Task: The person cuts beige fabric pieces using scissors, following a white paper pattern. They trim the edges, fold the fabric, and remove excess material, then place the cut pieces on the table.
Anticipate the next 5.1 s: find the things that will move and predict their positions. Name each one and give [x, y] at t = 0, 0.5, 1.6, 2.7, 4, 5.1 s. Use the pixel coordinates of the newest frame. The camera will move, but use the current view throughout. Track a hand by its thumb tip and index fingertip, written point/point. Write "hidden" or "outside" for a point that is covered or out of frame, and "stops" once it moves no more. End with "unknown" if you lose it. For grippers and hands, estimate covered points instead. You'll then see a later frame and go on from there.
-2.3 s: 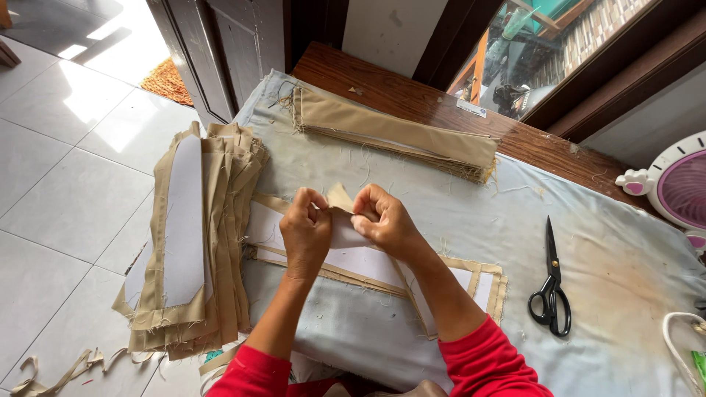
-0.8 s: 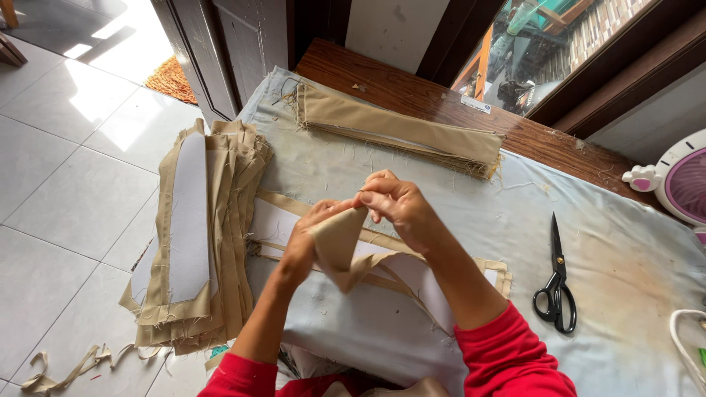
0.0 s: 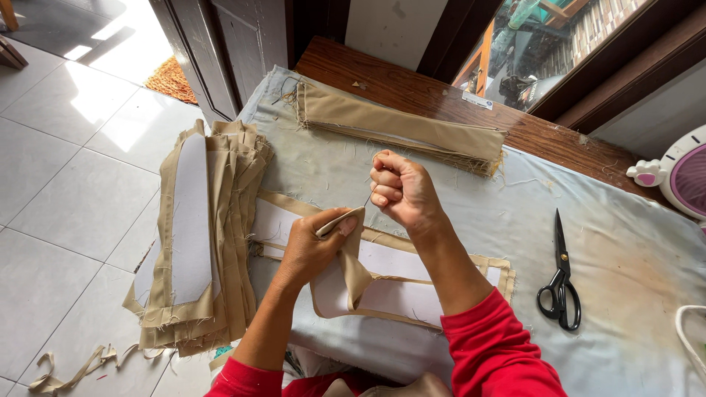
beige fabric collar piece with white lining: [347, 287] [344, 278] [358, 271] [354, 277] [359, 281] [364, 239]
left hand: [353, 227]/[355, 213] [340, 195]/[339, 180] [359, 198]/[364, 194] [359, 205]/[361, 207] [356, 209]/[358, 215] [303, 152]/[306, 151]
right hand: [377, 161]/[378, 165] [384, 156]/[377, 149] [385, 197]/[374, 201] [373, 203]/[366, 200] [368, 215]/[370, 216] [396, 263]/[388, 253]

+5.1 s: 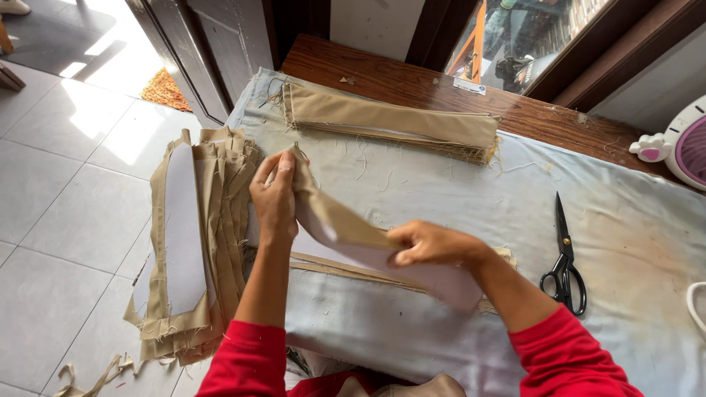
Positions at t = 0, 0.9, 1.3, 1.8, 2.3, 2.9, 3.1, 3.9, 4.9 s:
beige fabric collar piece with white lining: [359, 237] [365, 198] [384, 197] [367, 186] [382, 201] [381, 200] [383, 201] [380, 204] [374, 203]
left hand: [289, 155]/[293, 152] [261, 166]/[259, 167] [251, 158]/[249, 160] [438, 200]/[427, 169] [413, 228]/[420, 210] [442, 226]/[436, 199] [437, 220]/[438, 200] [443, 222]/[438, 211] [401, 243]/[397, 233]
right hand: [392, 260]/[384, 250] [437, 207]/[445, 200] [490, 204]/[491, 210] [446, 203]/[455, 212] [433, 228]/[428, 230] [468, 209]/[467, 208] [468, 210]/[471, 208] [458, 226]/[454, 214] [400, 225]/[402, 222]

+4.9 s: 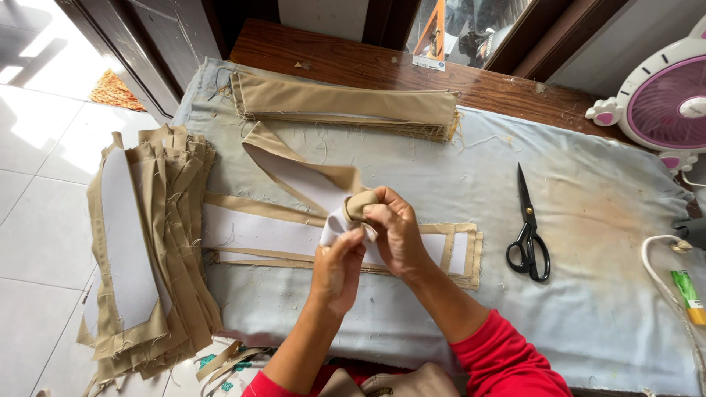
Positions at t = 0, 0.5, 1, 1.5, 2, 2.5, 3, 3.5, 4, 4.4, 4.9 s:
beige fabric collar piece with white lining: [331, 187] [350, 173] [366, 209] [296, 151] [303, 181] [286, 186] [294, 197] [287, 194] [302, 197] [305, 208] [311, 233]
left hand: [362, 226]/[358, 216] [363, 217]/[355, 217] [377, 191]/[394, 173] [351, 158]/[347, 159] [370, 180]/[365, 190] [357, 171]/[354, 165] [370, 174]/[373, 151] [361, 177]/[360, 162] [373, 194]/[380, 193] [379, 209]/[393, 192] [394, 230]/[413, 213]
right hand: [359, 207]/[361, 204] [362, 218]/[363, 211] [407, 213]/[396, 206] [396, 154]/[398, 146] [411, 135]/[417, 133] [415, 131]/[414, 128] [399, 143]/[409, 149] [389, 174]/[383, 159] [378, 170]/[390, 154] [392, 169]/[398, 169] [397, 181]/[409, 178]

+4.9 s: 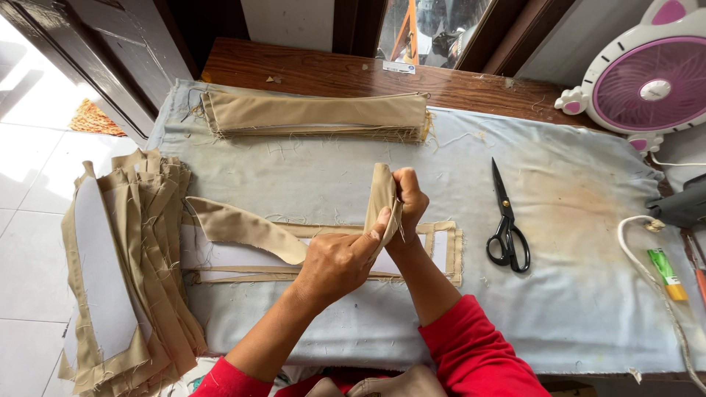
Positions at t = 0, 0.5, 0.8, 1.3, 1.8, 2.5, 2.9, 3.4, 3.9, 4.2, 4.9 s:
beige fabric collar piece with white lining: [292, 245] [296, 256] [343, 223] [308, 179] [249, 208] [251, 214] stops
left hand: [373, 236]/[389, 218] [375, 247]/[392, 220] [346, 241]/[347, 214] [235, 185]/[228, 145] [357, 229]/[356, 221] [349, 248]/[348, 238] [347, 254]/[347, 239] [353, 259]/[349, 244] [356, 261]/[348, 255] stops
right hand: [376, 187]/[388, 184] [375, 194]/[384, 192] [415, 169]/[411, 178] [422, 187]/[428, 171] [373, 243]/[368, 203] [374, 244]/[365, 242] [389, 219]/[383, 224] [377, 225]/[370, 230] [376, 216]/[374, 221] [377, 218]/[376, 221] [376, 235]/[367, 236]

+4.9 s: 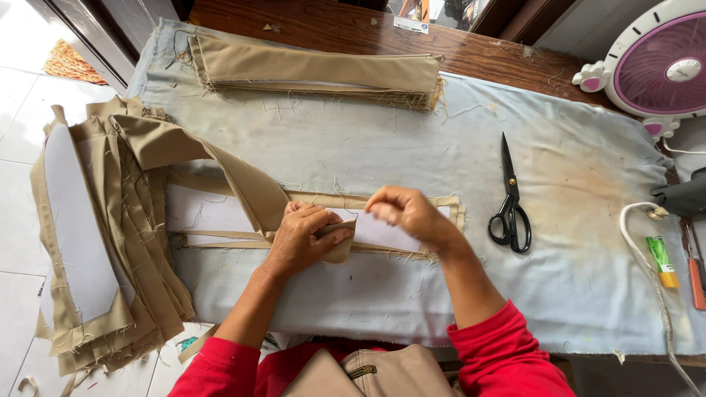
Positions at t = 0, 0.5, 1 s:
beige fabric collar piece with white lining: [243, 180] [301, 183] [319, 132]
left hand: [345, 234]/[339, 228] [311, 190]/[314, 180] [232, 137]/[232, 85]
right hand: [374, 208]/[364, 208] [433, 159]/[427, 160] [442, 130]/[455, 117]

